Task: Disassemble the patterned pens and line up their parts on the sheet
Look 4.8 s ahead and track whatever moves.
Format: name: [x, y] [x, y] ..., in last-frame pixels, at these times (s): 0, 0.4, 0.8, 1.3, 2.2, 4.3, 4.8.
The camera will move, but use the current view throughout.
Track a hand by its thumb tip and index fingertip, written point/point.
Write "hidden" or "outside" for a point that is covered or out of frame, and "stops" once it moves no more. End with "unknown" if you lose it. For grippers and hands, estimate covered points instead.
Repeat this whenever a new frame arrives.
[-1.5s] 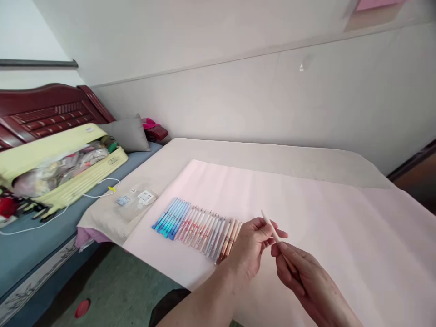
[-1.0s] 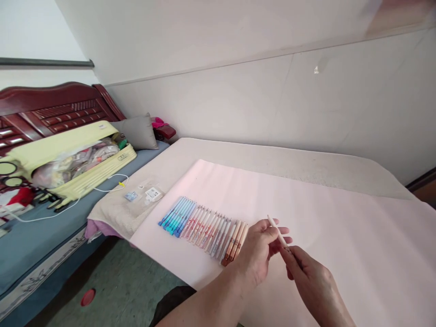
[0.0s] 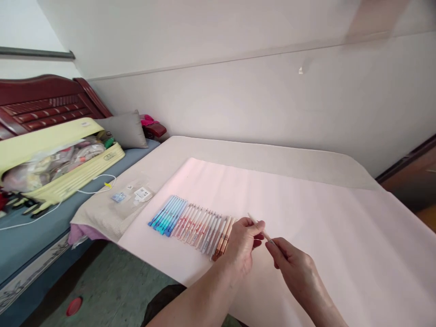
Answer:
cream and brown patterned pen: [267, 237] [269, 236] [262, 235] [255, 225] [277, 236] [323, 199] [309, 190]
left hand: [263, 221]/[260, 227] [263, 222]/[262, 225] [249, 211]/[246, 221] [239, 208]/[239, 214] [245, 212]/[244, 216] [283, 243]/[273, 243] [282, 245]/[275, 244]
right hand: [267, 242]/[269, 254] [271, 242]/[274, 254] [273, 245]/[272, 248] [282, 238]/[286, 253] [293, 245]/[290, 244] [323, 199]/[322, 200] [310, 189]/[307, 187]

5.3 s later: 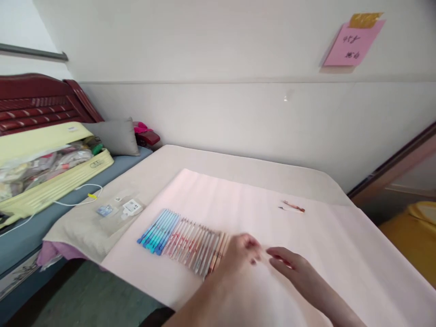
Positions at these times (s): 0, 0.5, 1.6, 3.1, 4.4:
cream and brown patterned pen: [223, 250] [221, 261] [251, 259] [251, 257] [265, 253]
left hand: [259, 247]/[258, 248] [226, 247]/[226, 251] [246, 236]/[249, 236] [254, 244]/[250, 245] [232, 229]/[232, 233]
right hand: [274, 256]/[267, 251] [256, 277]/[254, 276] [261, 266]/[253, 265] [259, 261]/[259, 272] [285, 268]/[284, 266]

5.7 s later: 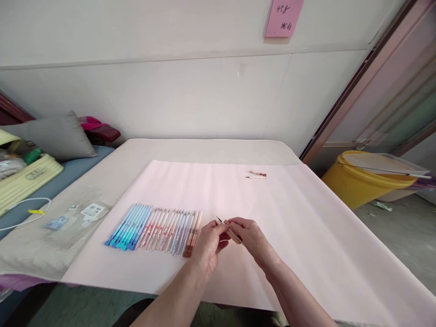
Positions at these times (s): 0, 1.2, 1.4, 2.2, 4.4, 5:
cream and brown patterned pen: [230, 232] [230, 224] [234, 212] [257, 180] stops
cream and brown patterned pen: [194, 234] [194, 234] [194, 234] hidden [203, 238] [210, 223]
left hand: [230, 224]/[227, 227] [229, 219]/[228, 223] [225, 217]/[224, 218] [211, 205]/[211, 206] [203, 230]/[207, 221] [210, 213]/[207, 204]
right hand: [229, 223]/[227, 230] [237, 232]/[228, 227] [242, 216]/[235, 211] [263, 189]/[257, 185] unknown

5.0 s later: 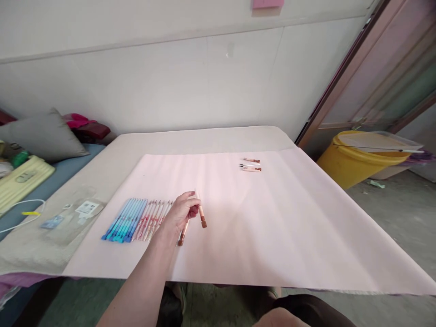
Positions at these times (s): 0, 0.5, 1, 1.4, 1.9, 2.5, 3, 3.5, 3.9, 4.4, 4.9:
cream and brown patterned pen: [201, 211] [204, 205] [206, 207] [208, 204] [209, 206] [209, 204] [219, 203] [218, 209] [219, 211] [217, 211] [248, 181]
left hand: [201, 201]/[199, 193] [202, 199]/[203, 194] [199, 193]/[203, 191] [201, 193]/[203, 192] [199, 193]/[200, 196] [189, 191]/[189, 195] [195, 194]/[196, 198] [213, 203]/[211, 205] [223, 213]/[220, 213] [226, 214]/[220, 215] [214, 206]/[214, 204]

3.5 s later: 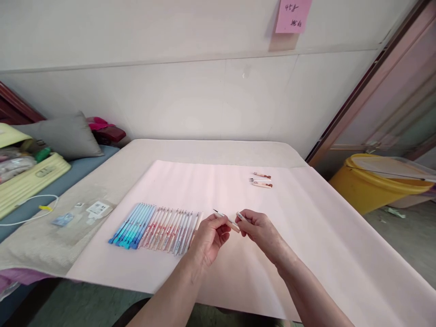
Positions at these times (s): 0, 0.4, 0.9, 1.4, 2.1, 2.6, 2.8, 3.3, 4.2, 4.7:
cream and brown patterned pen: [232, 224] [232, 227] [229, 226] [260, 197] [262, 193] [261, 192] stops
cream and brown patterned pen: [193, 238] [193, 238] [193, 238] [193, 238] [193, 238] [193, 238] [193, 238] [193, 238] [199, 233] [202, 230]
left hand: [227, 217]/[224, 219] [236, 229]/[232, 229] [239, 230]/[233, 231] [226, 220]/[225, 218] [219, 210]/[219, 209] [208, 207]/[208, 206] [209, 205]/[208, 204] [195, 198]/[194, 197] unknown
right hand: [242, 224]/[240, 227] [239, 220]/[232, 222] [241, 239]/[227, 227] [264, 202]/[255, 196] [274, 201]/[264, 195] [274, 199]/[269, 200] [276, 195]/[273, 196] [235, 230]/[235, 230] [237, 243]/[238, 244] [232, 242]/[232, 243]

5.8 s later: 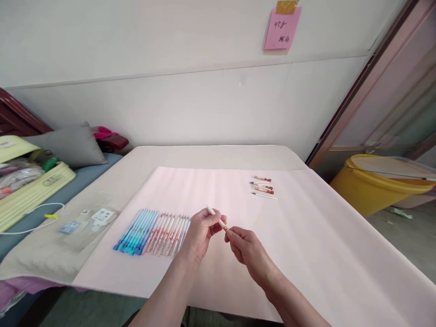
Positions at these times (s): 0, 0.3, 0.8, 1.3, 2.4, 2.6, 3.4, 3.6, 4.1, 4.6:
cream and brown patterned pen: [224, 226] [224, 226] [227, 228] [228, 228] [232, 230] [238, 229] [238, 239] [233, 236] [230, 233] [242, 224]
left hand: [220, 214]/[219, 214] [218, 212]/[221, 209] [222, 215]/[222, 212] [221, 214]/[220, 219] [216, 213]/[217, 219] [206, 211]/[207, 214] [234, 230]/[232, 232] [238, 234]/[235, 236] [239, 238]/[231, 235] [231, 229]/[227, 225]
right hand: [228, 231]/[230, 244] [228, 230]/[230, 244] [228, 232]/[233, 246] [231, 234]/[235, 242] [238, 230]/[238, 231] [250, 231]/[250, 228] [239, 222]/[241, 234] [236, 235]/[239, 240] [241, 247]/[228, 236] [249, 234]/[239, 223]

